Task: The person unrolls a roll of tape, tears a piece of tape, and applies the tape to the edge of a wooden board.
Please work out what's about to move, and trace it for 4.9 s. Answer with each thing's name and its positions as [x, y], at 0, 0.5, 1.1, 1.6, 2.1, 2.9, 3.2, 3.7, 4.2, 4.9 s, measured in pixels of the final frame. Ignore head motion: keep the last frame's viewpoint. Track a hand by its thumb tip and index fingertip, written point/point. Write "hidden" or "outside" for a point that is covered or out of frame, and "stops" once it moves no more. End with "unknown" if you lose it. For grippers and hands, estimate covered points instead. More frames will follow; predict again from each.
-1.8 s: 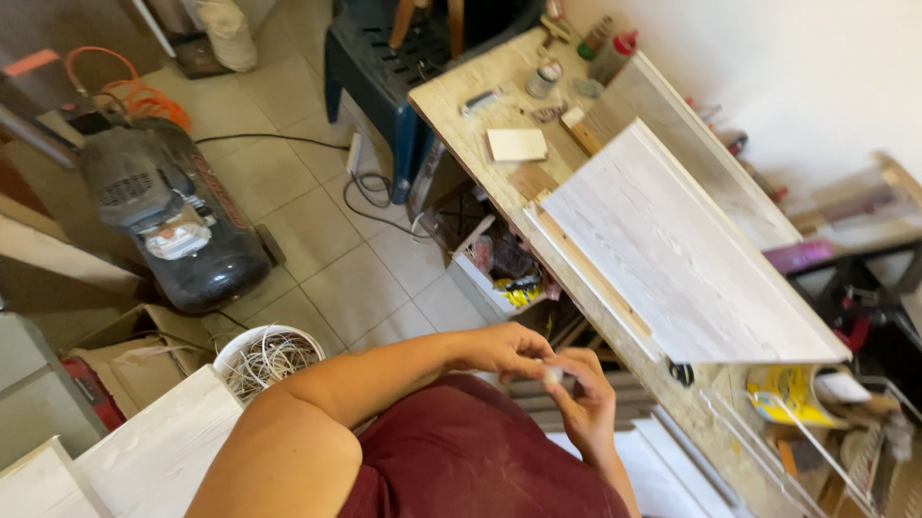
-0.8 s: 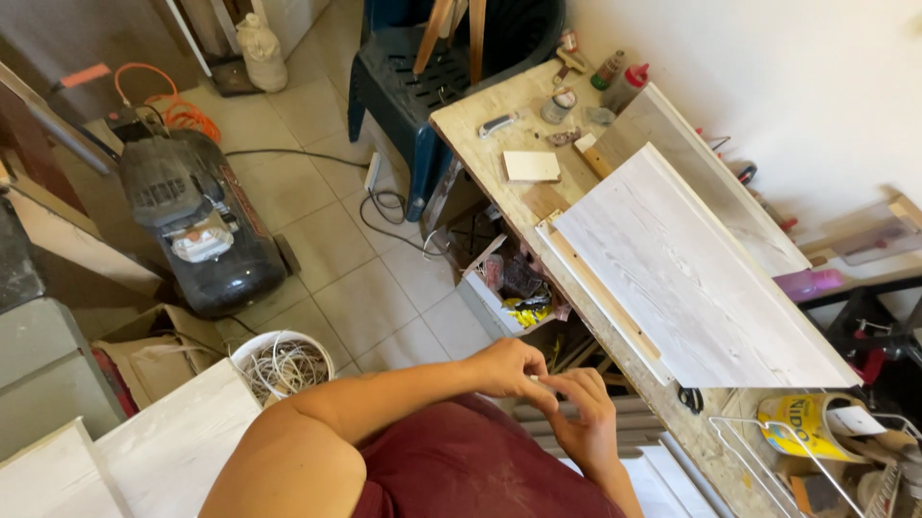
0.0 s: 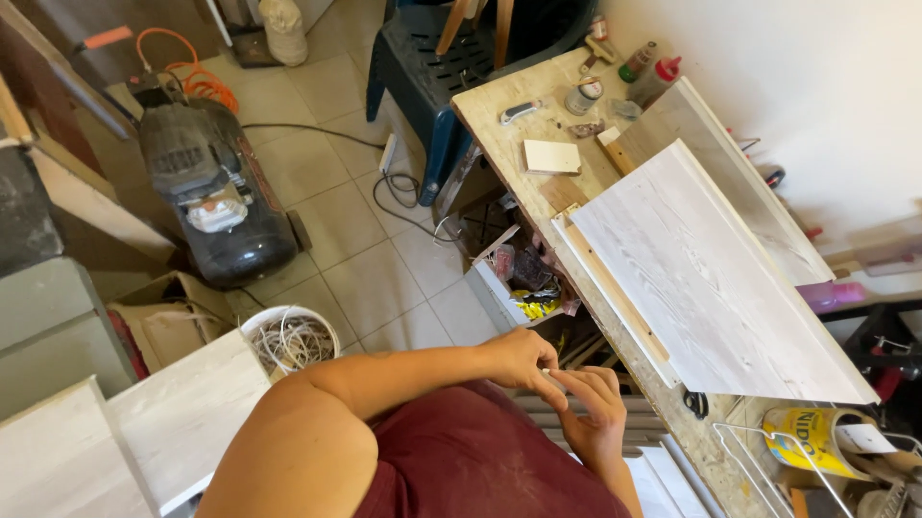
white edge-banding tape roll: [549, 373] [568, 383] [553, 365] [558, 367] [565, 372] [558, 382] [556, 382] [552, 376] [535, 363] [549, 366]
left hand: [564, 408]/[547, 384] [569, 394]/[571, 383] [565, 403]/[555, 379] [570, 401]/[559, 384] [571, 389]/[573, 380] [558, 392]/[561, 384] [552, 391]/[563, 389] [551, 388]/[552, 381] [550, 396]/[535, 377] [561, 395]/[545, 373]
right hand: [552, 390]/[554, 374] [561, 387]/[563, 371] [547, 382]/[557, 370] [556, 382]/[560, 369] [564, 391]/[565, 370] [550, 397]/[553, 373] [547, 392]/[551, 371] [543, 385]/[546, 365] [534, 380]/[540, 362] [544, 375]/[546, 359]

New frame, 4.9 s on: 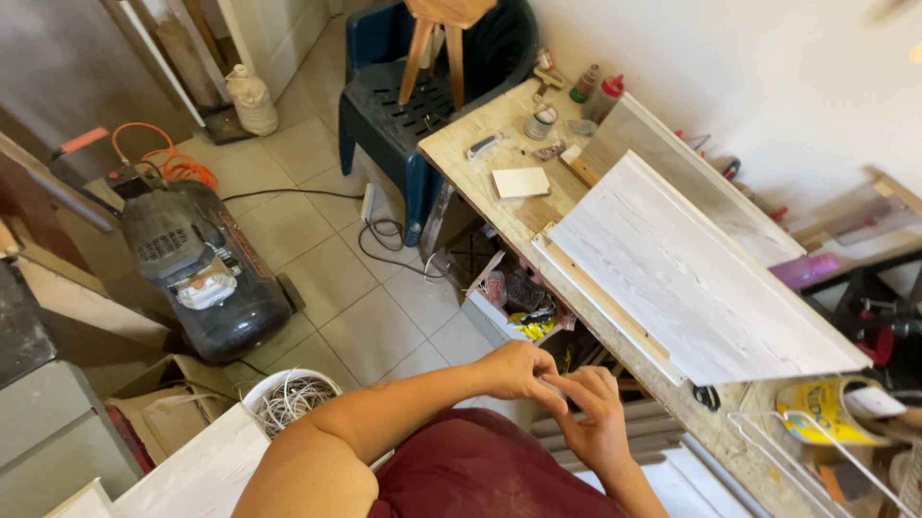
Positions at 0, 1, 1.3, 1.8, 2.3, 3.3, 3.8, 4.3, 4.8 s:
white edge-banding tape roll: [550, 384] [581, 346] [614, 337] [618, 327] [602, 350] [508, 350] [543, 385] [622, 428] [683, 487]
left hand: [567, 411]/[548, 392] [584, 356]/[586, 350] [620, 345]/[630, 335] [630, 346]/[629, 332] [604, 365]/[615, 335] [522, 372]/[516, 362] [540, 399]/[540, 385] [626, 457]/[627, 442] outside/[674, 485]
right hand: [547, 395]/[546, 378] [576, 356]/[584, 333] [605, 349]/[621, 323] [598, 343]/[621, 318] [592, 356]/[604, 333] [503, 359]/[507, 343] [543, 390]/[539, 371] [627, 447]/[641, 424] [688, 505]/[703, 492]

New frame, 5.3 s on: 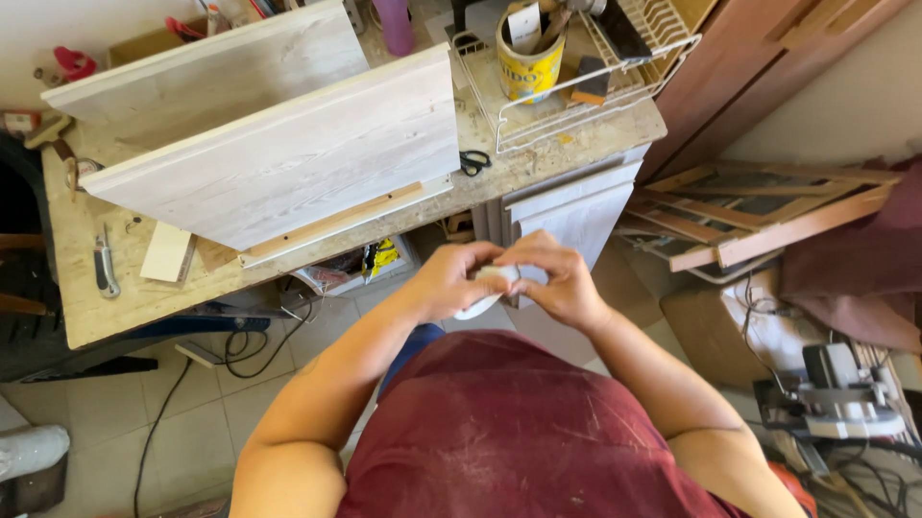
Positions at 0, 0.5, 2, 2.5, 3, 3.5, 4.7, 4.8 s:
white edge-banding tape roll: [498, 276] [394, 240] [378, 256] [405, 255] [401, 229] [372, 212] [395, 194] [396, 195]
left hand: [519, 292]/[513, 266] [425, 258]/[418, 233] [403, 275]/[403, 253] [419, 268]/[430, 247] [427, 235]/[419, 225] [413, 218]/[409, 201] [379, 218]/[360, 168] [383, 216]/[370, 177]
right hand: [498, 291]/[495, 264] [390, 253]/[387, 235] [382, 271]/[377, 247] [405, 263]/[406, 234] [408, 236]/[399, 218] [386, 214]/[369, 202] [421, 203]/[417, 183] [420, 205]/[416, 187]

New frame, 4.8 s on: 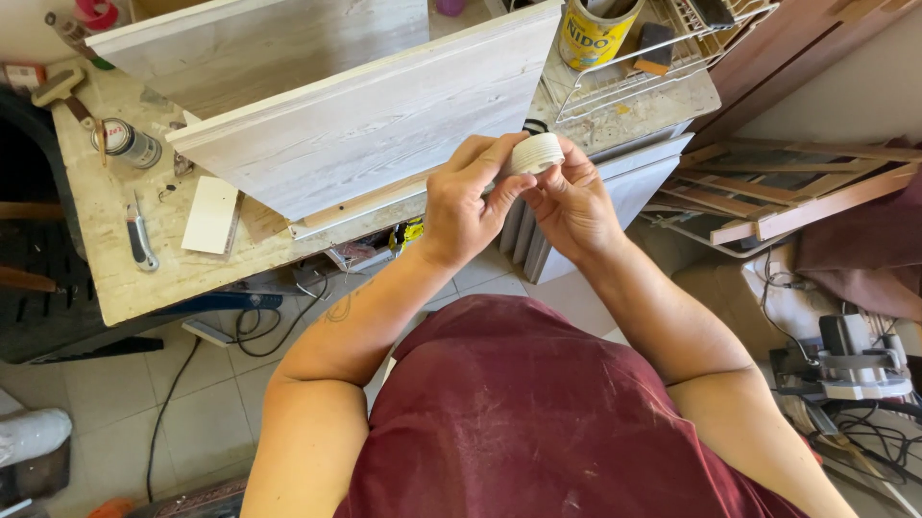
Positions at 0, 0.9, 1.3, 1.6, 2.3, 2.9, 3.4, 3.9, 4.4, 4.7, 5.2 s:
white edge-banding tape roll: [536, 154] [520, 169] [534, 168] [522, 177] [533, 182] [572, 179] [576, 191] [563, 192] [566, 221] [585, 236] [617, 171]
left hand: [536, 174]/[526, 133] [512, 186]/[508, 158] [532, 187]/[523, 145] [518, 181]/[517, 157] [531, 186]/[536, 159] [570, 196]/[556, 154] [579, 198]/[591, 171] [547, 182]/[537, 190] [555, 206]/[570, 203] [587, 232]/[587, 220] [534, 81]/[535, 85]
right hand: [550, 166]/[541, 148] [530, 178]/[532, 147] [538, 177]/[546, 147] [514, 188]/[520, 159] [529, 192]/[538, 163] [580, 194]/[573, 176] [584, 199]/[579, 207] [575, 215]/[568, 206] [580, 244]/[568, 231] [599, 259]/[588, 249] [612, 190]/[596, 188]

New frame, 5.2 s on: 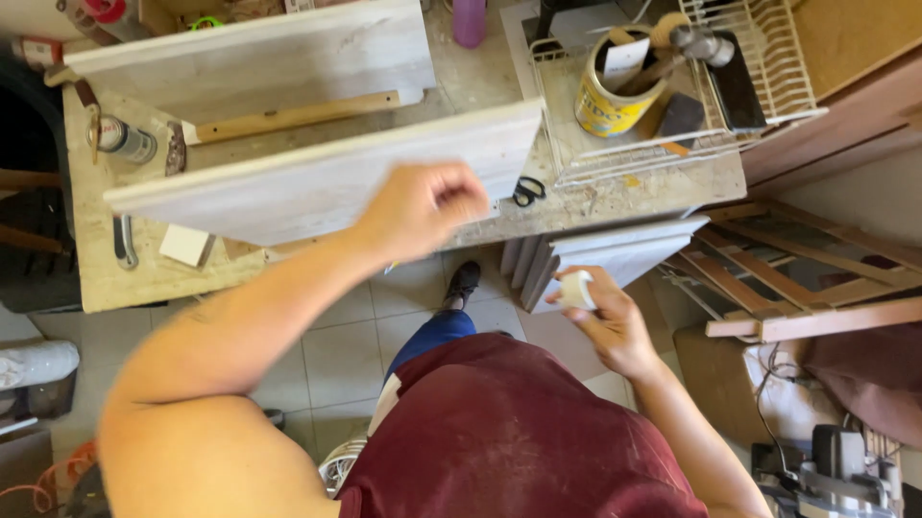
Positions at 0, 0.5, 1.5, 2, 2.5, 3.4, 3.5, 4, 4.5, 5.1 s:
white edge-banding tape roll: [576, 291] [645, 256] [641, 279] [637, 185] [631, 340] [352, 468] [282, 491] outside [151, 504] [214, 475]
black electrical tape roll: hidden hidden outside [497, 12] [555, 311] [251, 446] [181, 477] [48, 516] [65, 508] [104, 489]
left hand: [487, 199]/[489, 202] outside outside [480, 47]/[475, 21] [534, 303]/[539, 337] [244, 470]/[263, 479] [183, 489]/[201, 499] outside outside [108, 509]/[126, 510]
right hand: [564, 313]/[553, 300] [652, 263]/[636, 275] [643, 278]/[642, 263] [587, 177]/[590, 160] [554, 354]/[576, 282] [296, 453]/[294, 459] [225, 478]/[213, 467] [105, 509]/outside [117, 487]/[113, 504] [171, 474]/[159, 473]

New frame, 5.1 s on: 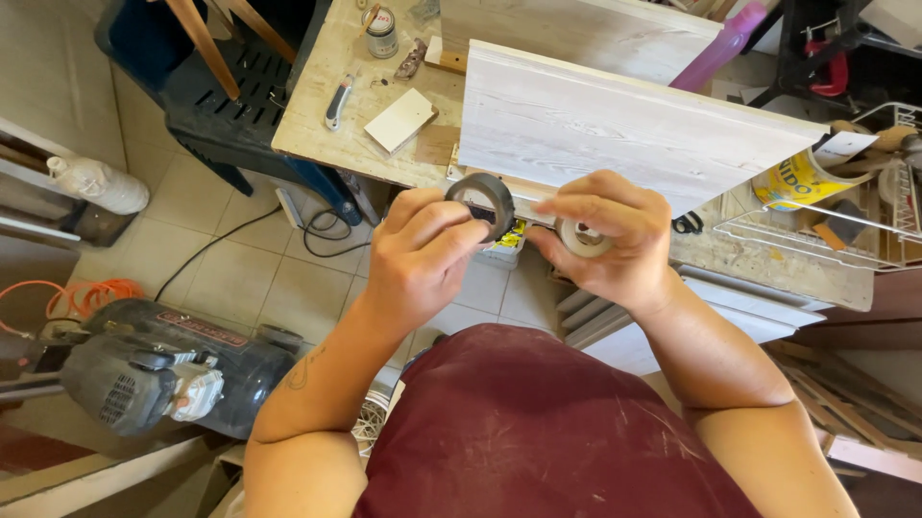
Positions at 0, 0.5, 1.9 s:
white edge-banding tape roll: [585, 233] [599, 231] [608, 223]
black electrical tape roll: [480, 207] [530, 211] [506, 183]
left hand: [479, 223]/[485, 233] [511, 220]/[531, 235] [537, 209]/[514, 205]
right hand: [530, 223]/[538, 213] [557, 220]/[564, 226] [554, 211]/[569, 212]

